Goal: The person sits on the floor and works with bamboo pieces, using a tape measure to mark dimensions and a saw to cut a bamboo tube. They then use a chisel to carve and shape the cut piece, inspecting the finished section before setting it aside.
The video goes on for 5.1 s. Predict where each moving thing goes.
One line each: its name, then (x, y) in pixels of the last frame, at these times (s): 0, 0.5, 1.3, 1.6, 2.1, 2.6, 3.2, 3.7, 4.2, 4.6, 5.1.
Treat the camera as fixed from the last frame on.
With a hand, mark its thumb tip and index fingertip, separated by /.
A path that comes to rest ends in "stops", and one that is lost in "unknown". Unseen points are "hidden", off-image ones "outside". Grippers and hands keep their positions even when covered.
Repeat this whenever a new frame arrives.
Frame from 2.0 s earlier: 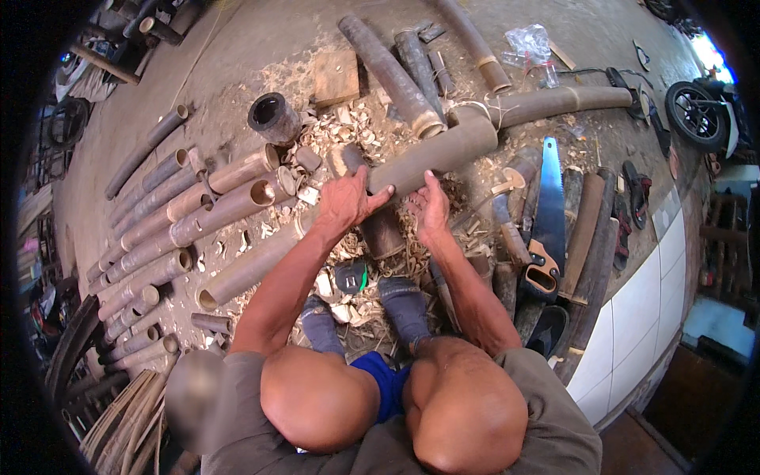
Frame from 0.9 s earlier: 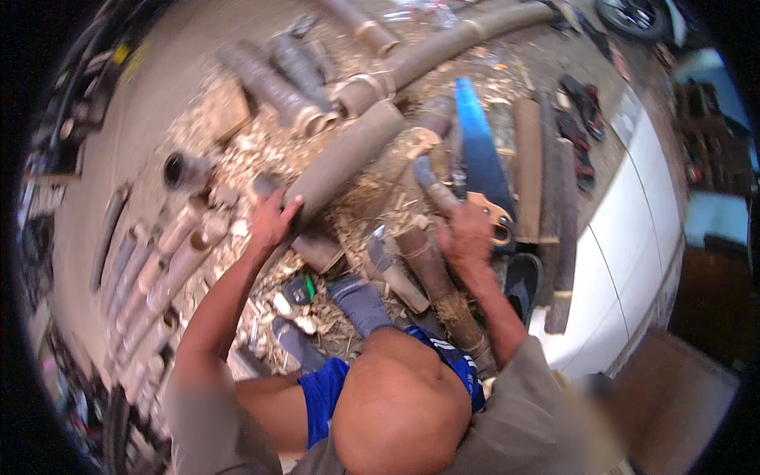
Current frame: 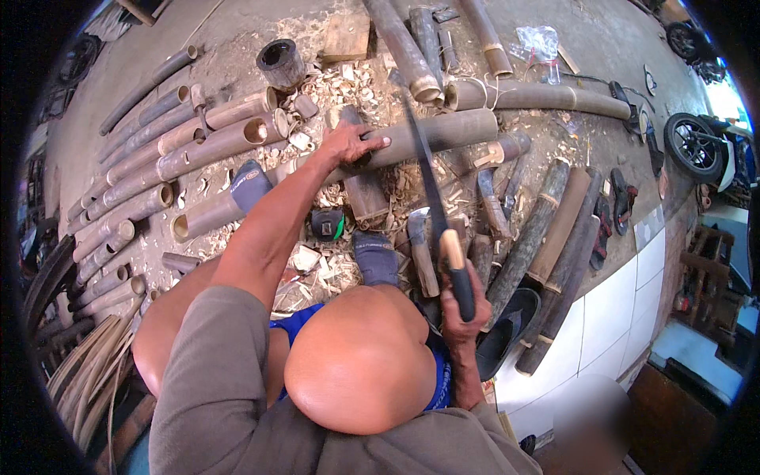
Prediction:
hand saw with orange and black handle: (435, 202) (410, 204) (408, 199) (396, 155) (403, 156) (408, 173) (401, 139) (398, 145) (400, 159) (405, 131) (399, 135)
left hand: (388, 145)/(369, 131) (389, 148)/(367, 130) (386, 147)/(366, 130) (384, 178)/(370, 131) (394, 149)/(375, 131) (390, 147)/(370, 139) (388, 176)/(375, 137) (389, 179)/(376, 135) (386, 176)/(374, 136) (394, 174)/(385, 133) (389, 176)/(377, 134)
right hand: (448, 292)/(469, 260) (422, 278)/(439, 240) (421, 281)/(436, 241) (401, 227)/(421, 193) (415, 223)/(432, 193) (417, 241)/(431, 210) (410, 204)/(427, 177) (407, 212)/(423, 186) (412, 228)/(427, 197) (412, 198)/(427, 172) (409, 204)/(420, 181)

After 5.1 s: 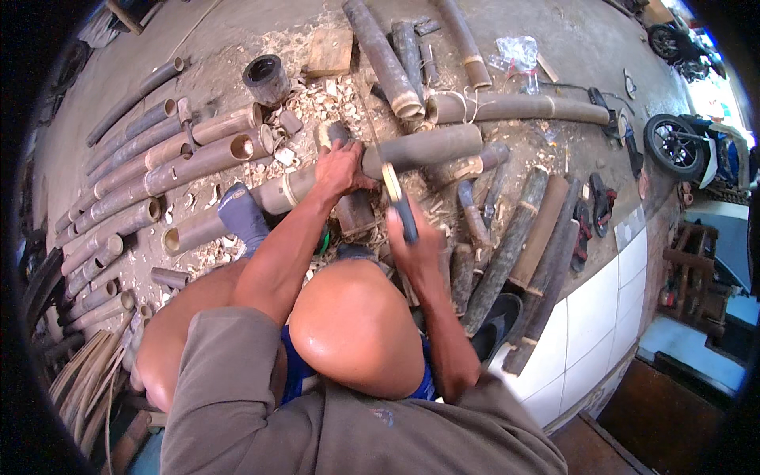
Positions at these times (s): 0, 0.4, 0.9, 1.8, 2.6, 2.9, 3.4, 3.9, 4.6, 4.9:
hand saw with orange and black handle: (381, 152) (387, 147) (381, 150) (384, 149) (395, 202) (382, 144) (386, 145) (383, 141) (396, 223) (382, 141)
right hand: (392, 218)/(402, 195) (395, 202)/(408, 179) (390, 212)/(401, 188) (392, 215)/(403, 192) (410, 280)/(425, 248) (391, 201)/(401, 180) (391, 201)/(405, 178) (388, 194)/(402, 171) (415, 300)/(429, 271) (387, 197)/(400, 175)

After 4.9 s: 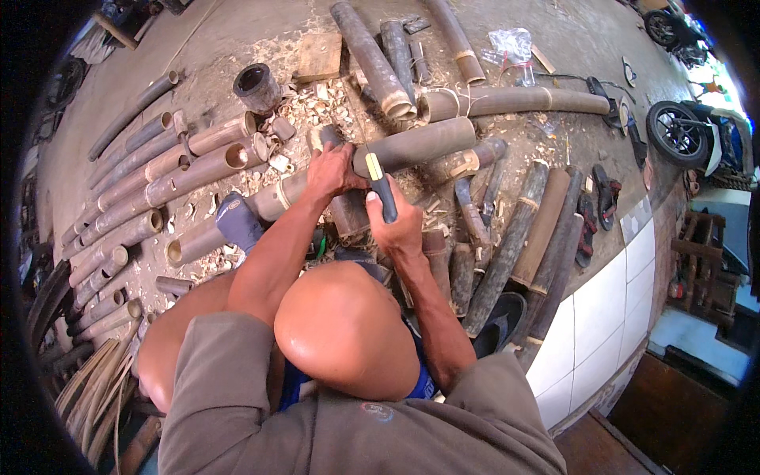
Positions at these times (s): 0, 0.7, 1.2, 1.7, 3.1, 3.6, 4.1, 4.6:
hand saw with orange and black handle: (365, 144) (386, 234) (391, 242) (394, 246) (391, 252) (392, 248) stops
left hand: (363, 189)/(351, 154) (350, 190)/(336, 153) (352, 194)/(341, 157) (353, 192)/(339, 154) (348, 195)/(336, 161) (351, 190)/(338, 159) stops
right hand: (373, 199)/(386, 176) (408, 313)/(423, 281) (411, 319)/(426, 288) (418, 321)/(429, 291) (400, 297)/(413, 266) (407, 307)/(419, 279) stops

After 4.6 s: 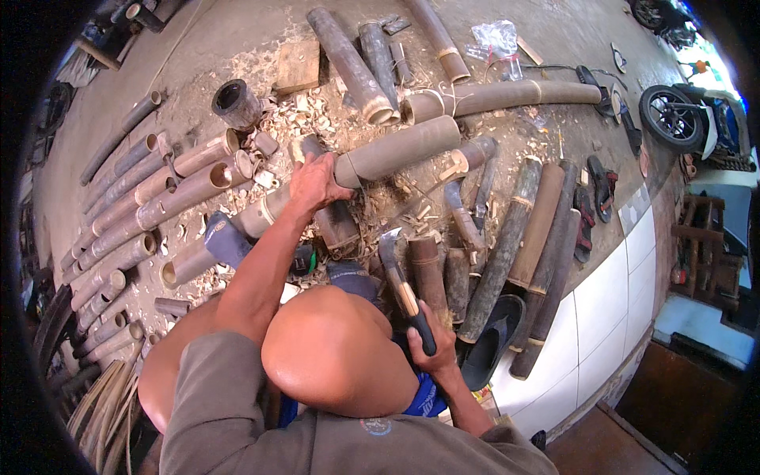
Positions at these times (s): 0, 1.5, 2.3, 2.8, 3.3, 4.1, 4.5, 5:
long bamboo tube with a side hole: (260, 216) (263, 216) (261, 217) (258, 215) (258, 218) (272, 205) stops
hand saw with orange and black handle: (388, 254) (388, 250) (372, 211) (375, 219) (378, 230) (377, 198) (390, 245) (365, 161)
left hand: (346, 199)/(333, 163) (348, 196)/(336, 159) (348, 194)/(334, 163) (351, 196)/(337, 160) (345, 194)/(333, 160) (351, 185)/(338, 157) (348, 179)/(333, 149) (355, 185)/(342, 156)
right hand: (408, 318)/(420, 290) (405, 309)/(417, 279) (391, 276)/(401, 249) (397, 289)/(408, 262) (395, 292)/(406, 263) (386, 264)/(400, 235) (405, 315)/(418, 286) (376, 224)/(387, 200)

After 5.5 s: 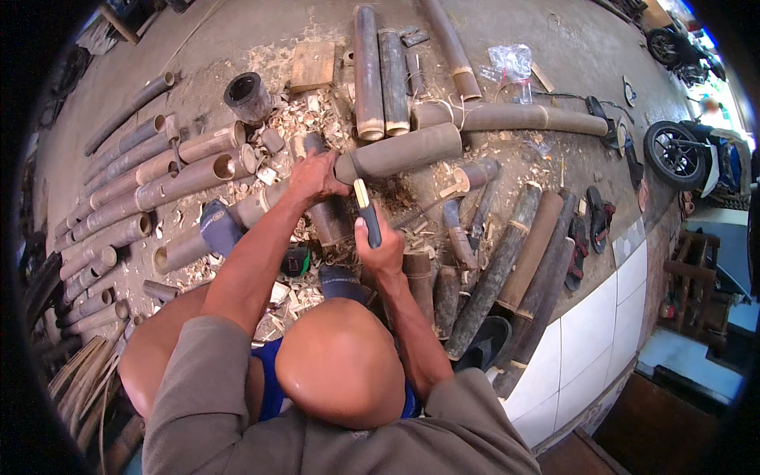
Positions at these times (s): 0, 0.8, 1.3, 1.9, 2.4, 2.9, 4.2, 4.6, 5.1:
hand saw with orange and black handle: (355, 170) (370, 253) (368, 248) (355, 194) (356, 194) (360, 197) (367, 222) (491, 207) (505, 196)
left hand: (341, 195)/(331, 163) (336, 199)/(326, 167) (337, 199)/(326, 169) (336, 197)/(326, 168) (338, 199)/(327, 169) (338, 198)/(326, 169) (339, 200)/(326, 170) (312, 203)/(314, 151) (244, 236)/(254, 185)
right hand: (359, 235)/(372, 213) (384, 312)/(397, 286) (380, 308)/(395, 280) (367, 265)/(379, 242) (365, 260)/(377, 237) (368, 270)/(380, 246) (379, 295)/(393, 269) (479, 280)/(496, 258) (479, 250)/(503, 227)

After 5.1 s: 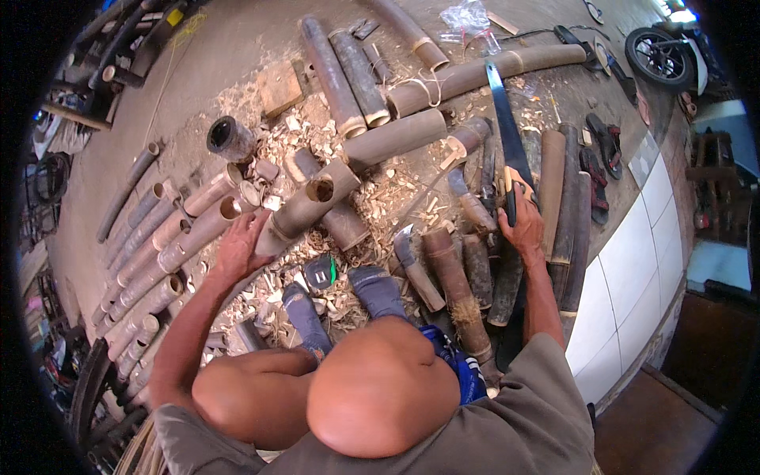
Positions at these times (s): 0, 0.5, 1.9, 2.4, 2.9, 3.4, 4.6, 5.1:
long bamboo tube with a side hole: (271, 237) (274, 243) (262, 252) stops
hand saw with orange and black handle: (512, 148) (500, 148) (485, 145) stops
long metal file: hidden hidden hidden (499, 202) (381, 212) (308, 187) (318, 180) (336, 198)
left hand: (271, 259)/(266, 208) (292, 253)/(281, 209) (281, 267)/(267, 224) (286, 260)/(271, 221) (281, 261)/(270, 226) (280, 259)/(267, 225) (282, 258)/(269, 225) (285, 263)/(268, 227)
right hand: (503, 209)/(520, 180) (473, 218)/(481, 198) (493, 206)/(503, 200) (503, 202)/(500, 210) (380, 218)/(384, 208) (351, 210)/(356, 201) (357, 210)/(365, 200) (351, 213)/(362, 203)

